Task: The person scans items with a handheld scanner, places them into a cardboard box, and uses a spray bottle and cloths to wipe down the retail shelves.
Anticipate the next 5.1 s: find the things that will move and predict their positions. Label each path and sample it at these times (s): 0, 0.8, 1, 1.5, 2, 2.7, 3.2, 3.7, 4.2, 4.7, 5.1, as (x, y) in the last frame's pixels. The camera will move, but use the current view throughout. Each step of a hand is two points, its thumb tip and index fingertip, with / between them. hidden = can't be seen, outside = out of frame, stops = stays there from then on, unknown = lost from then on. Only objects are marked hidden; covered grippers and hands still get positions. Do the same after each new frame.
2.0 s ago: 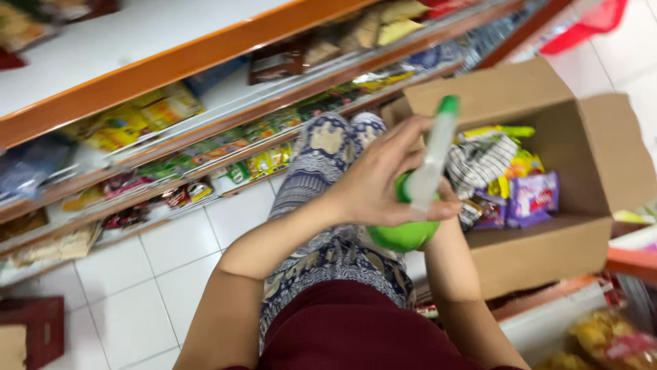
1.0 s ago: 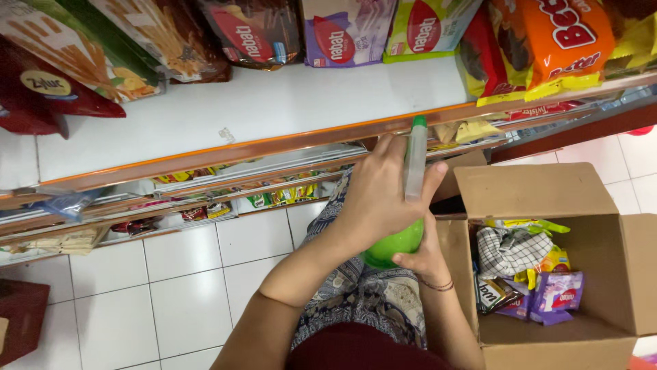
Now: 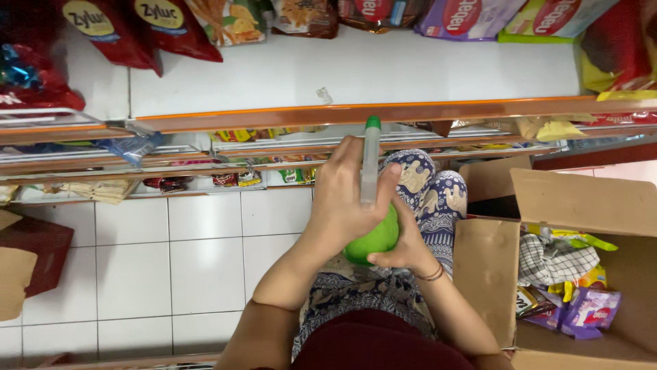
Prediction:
green spray bottle: (371, 216) (276, 223) (295, 221) (394, 216) (490, 230) (597, 249) (596, 241) (578, 229) (550, 250) stops
olive green cloth: hidden hidden hidden hidden hidden hidden (571, 270) outside (604, 271) (346, 97) (470, 100)
left hand: (397, 168)/(375, 154) (235, 184)/(228, 178) (275, 185)/(256, 173) (449, 185)/(430, 150) (574, 238)/(562, 203) outside outside (626, 226)/(630, 216) (566, 273)/(613, 256) (351, 120)/(357, 94) (442, 125)/(480, 107)
right hand: (369, 257)/(381, 186) (285, 266)/(268, 199) (299, 265)/(289, 197) (379, 245)/(409, 192) (460, 244)/(523, 216) (539, 270)/(544, 266) (575, 282)/(575, 270) outside (628, 292)/(600, 266) (556, 160)/(564, 138) (580, 157)/(591, 130)

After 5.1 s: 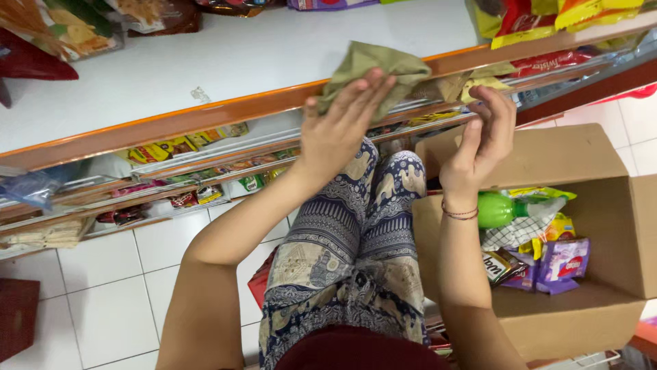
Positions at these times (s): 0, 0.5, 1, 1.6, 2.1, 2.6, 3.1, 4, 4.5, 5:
olive green cloth: (375, 78) (357, 105) (222, 116) (342, 106) (63, 172) (104, 138) (210, 131) (144, 147) (190, 116) (65, 153)
left hand: (358, 106)/(382, 83) (342, 123)/(360, 103) (276, 127)/(231, 115) (341, 127)/(347, 95) (126, 171)/(59, 176) (155, 155)/(101, 130) (216, 140)/(200, 115) (178, 160)/(134, 141) (189, 141)/(170, 109) (91, 137)/(64, 129)
right hand: (475, 116)/(481, 88) (433, 109)/(452, 74) (432, 96)/(440, 75) (424, 108)/(436, 76) (320, 120)/(307, 88) (282, 125)/(267, 106) (288, 127)/(272, 114) (287, 123)/(273, 98) (277, 126)/(263, 96) (270, 125)/(259, 99)

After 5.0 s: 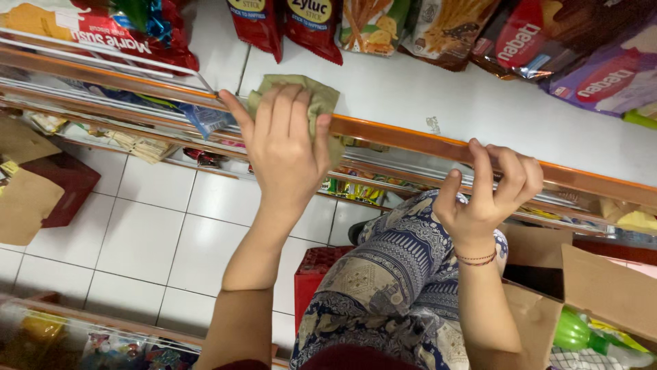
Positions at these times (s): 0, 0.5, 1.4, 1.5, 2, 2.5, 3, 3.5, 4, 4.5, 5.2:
olive green cloth: (296, 111) (425, 134) (461, 144) (490, 149) (620, 173) (505, 150) (605, 181) (508, 148) (572, 175) (401, 134) (368, 108)
left hand: (324, 109)/(307, 91) (432, 151)/(439, 116) (501, 160)/(486, 127) (529, 168)/(514, 133) (636, 192)/(655, 157) (492, 168)/(533, 150) (577, 195)/(626, 177) (487, 176)/(524, 143) (559, 193)/(594, 166) (386, 138)/(409, 122) (362, 141)/(363, 107)
right hand: (459, 168)/(472, 144) (463, 170)/(473, 147) (539, 200)/(558, 184) (571, 204)/(595, 187) (639, 233)/outside (650, 240)/outside (650, 233)/outside (629, 213)/(653, 190) (629, 218)/(647, 191) (578, 201)/(618, 173) (415, 157)/(425, 120)

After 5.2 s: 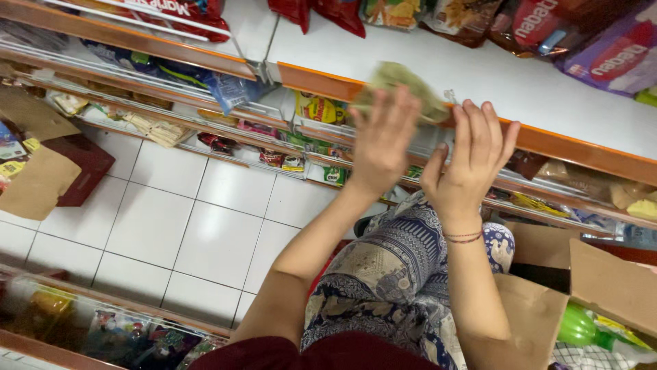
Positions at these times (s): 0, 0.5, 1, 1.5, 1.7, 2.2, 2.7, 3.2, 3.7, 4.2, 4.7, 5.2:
olive green cloth: (400, 95) (332, 78) (308, 79) (405, 95) (371, 96) (384, 89) (339, 89) (250, 73) (381, 93) (309, 96) (520, 239) outside
left hand: (391, 128)/(396, 93) (347, 114)/(350, 76) (307, 79)/(319, 66) (417, 133)/(438, 108) (373, 114)/(395, 95) (374, 122)/(392, 91) (340, 97)/(348, 80) (249, 88)/(251, 62) (377, 111)/(399, 90) (317, 126)/(320, 86) (481, 241)/(519, 208) outside
right hand: (446, 147)/(460, 108) (447, 151)/(455, 121) (449, 154)/(454, 126) (454, 144)/(467, 113) (455, 145)/(468, 109) (448, 145)/(457, 124) (451, 154)/(453, 132) (449, 149)/(453, 126) (460, 141)/(470, 114) (447, 136)/(463, 111) (494, 241)/(513, 189) outside

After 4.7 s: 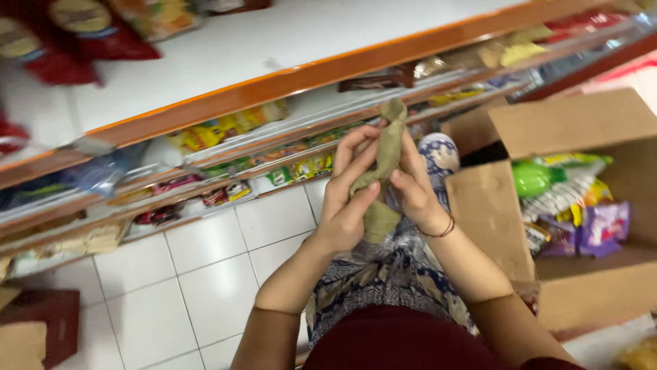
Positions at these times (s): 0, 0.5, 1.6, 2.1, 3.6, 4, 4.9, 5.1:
olive green cloth: (384, 173) (613, 218) outside (590, 235) stops
white checkered cloth: (560, 197) (560, 197) (571, 192) (565, 209) (299, 124) (397, 109) (217, 128) (240, 135)
left hand: (377, 186)/(387, 138) (623, 218)/outside (650, 196)/outside outside (419, 82)/(371, 47) (528, 49)/(490, 14) (295, 118)/(248, 91) (309, 108)/(263, 89)
right hand: (394, 175)/(387, 119) (589, 217)/(609, 202) (636, 216)/outside outside (527, 90)/(541, 64) (535, 84)/(548, 59) (403, 79)/(412, 61) (398, 81)/(408, 76)

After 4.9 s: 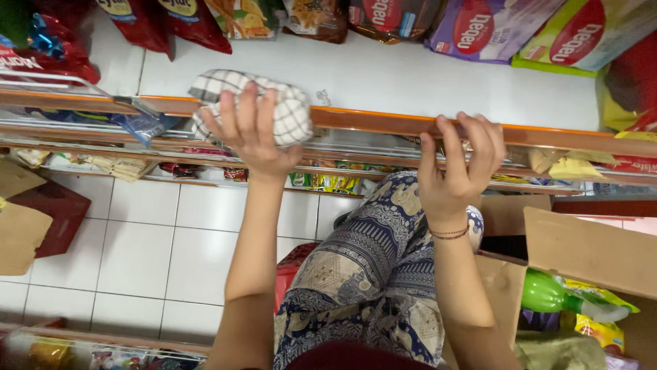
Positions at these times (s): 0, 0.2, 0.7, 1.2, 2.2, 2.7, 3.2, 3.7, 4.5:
white checkered cloth: (253, 107) (267, 120) (342, 130) (196, 131) (273, 130) (185, 143) (234, 140) (212, 130) (263, 130)
left hand: (312, 131)/(278, 92) (325, 127)/(292, 95) (409, 147)/(374, 106) (247, 136)/(211, 109) (311, 150)/(318, 132) (236, 147)/(215, 126) (290, 158)/(268, 137) (275, 142)/(253, 119) (330, 147)/(308, 123)
right hand: (425, 133)/(438, 121) (421, 133)/(430, 132) (421, 143)/(432, 137) (356, 147)/(356, 131) (357, 145)/(355, 151) (346, 137)/(345, 142) (349, 136)/(346, 139) (344, 132)/(345, 136) (378, 150)/(375, 139)

